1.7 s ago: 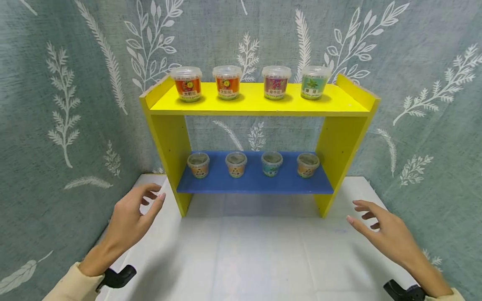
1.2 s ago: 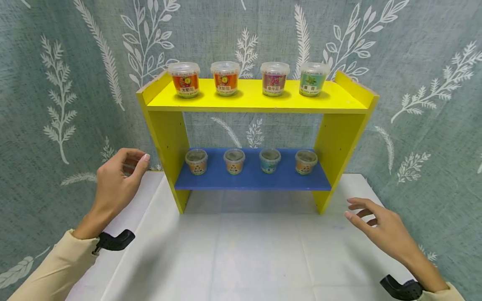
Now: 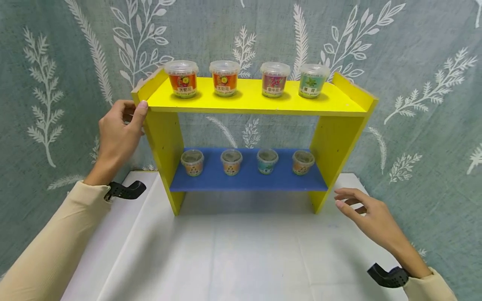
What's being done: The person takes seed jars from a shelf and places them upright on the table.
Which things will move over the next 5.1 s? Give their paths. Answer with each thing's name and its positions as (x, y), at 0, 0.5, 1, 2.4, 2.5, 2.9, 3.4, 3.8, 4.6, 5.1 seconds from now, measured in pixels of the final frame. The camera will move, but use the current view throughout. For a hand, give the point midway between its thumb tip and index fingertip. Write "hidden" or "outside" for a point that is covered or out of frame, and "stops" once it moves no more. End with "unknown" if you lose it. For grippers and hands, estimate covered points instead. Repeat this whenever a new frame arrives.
seed jar with green label: (313, 81) (313, 81) (313, 81) (313, 81) (313, 81) (313, 81) (313, 82) (313, 81) (314, 81) (325, 82)
right hand: (328, 196) (331, 184) (338, 163) (324, 81) (322, 77) (319, 66) (312, 67) (312, 67) (311, 68) (321, 70)

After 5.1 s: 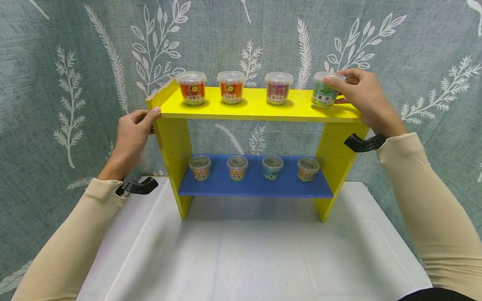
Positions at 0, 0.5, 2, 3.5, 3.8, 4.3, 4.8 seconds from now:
seed jar with green label: (327, 89) (335, 94) (355, 143) (335, 207) (332, 215) (327, 228) (324, 238)
right hand: (322, 78) (331, 83) (354, 136) (333, 200) (328, 208) (324, 222) (320, 230)

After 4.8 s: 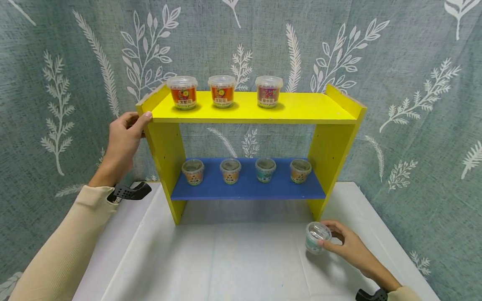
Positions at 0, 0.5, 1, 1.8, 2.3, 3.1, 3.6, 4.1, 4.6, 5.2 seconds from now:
seed jar with green label: (317, 237) (316, 242) (315, 244) stops
right hand: (313, 230) (311, 233) (310, 236) (310, 239) (317, 223) (315, 197) (311, 179) (309, 162) (304, 141) (296, 121)

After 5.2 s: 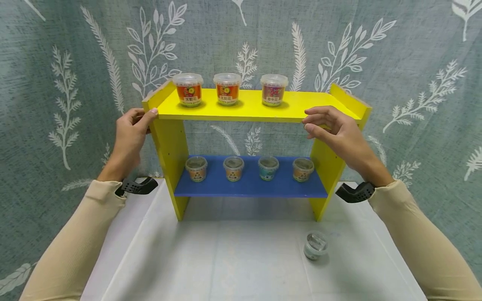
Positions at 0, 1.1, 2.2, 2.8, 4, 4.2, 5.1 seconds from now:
seed jar with purple label: (273, 90) (273, 90) (274, 90) (273, 90) (283, 95) (284, 97) (295, 111)
right hand: (300, 120) (283, 88) (270, 80) (268, 81) (280, 83) (281, 86) (292, 102)

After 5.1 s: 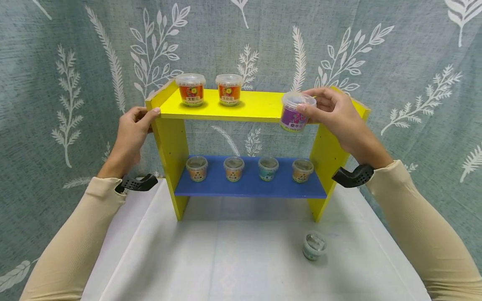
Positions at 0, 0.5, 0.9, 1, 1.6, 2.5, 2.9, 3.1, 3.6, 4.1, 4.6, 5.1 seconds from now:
seed jar with purple label: (296, 112) (294, 128) (295, 140) (295, 144) (297, 158) (295, 179) (293, 192) (292, 198) (293, 208) (290, 219) (289, 227) (289, 233)
right hand: (293, 103) (292, 118) (293, 130) (293, 134) (294, 149) (291, 172) (290, 186) (289, 192) (289, 203) (286, 214) (285, 222) (283, 228)

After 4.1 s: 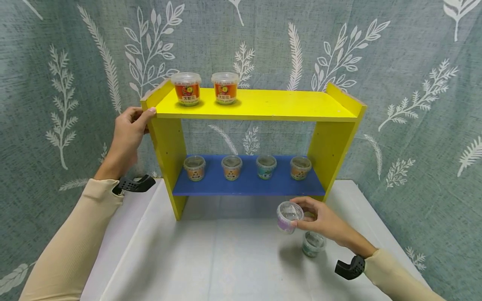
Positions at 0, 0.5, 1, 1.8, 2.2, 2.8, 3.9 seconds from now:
seed jar with purple label: (288, 217) (288, 225) (287, 231) (284, 240) stops
right hand: (285, 212) (283, 221) (282, 226) (277, 235) (276, 237) (277, 237) (279, 199)

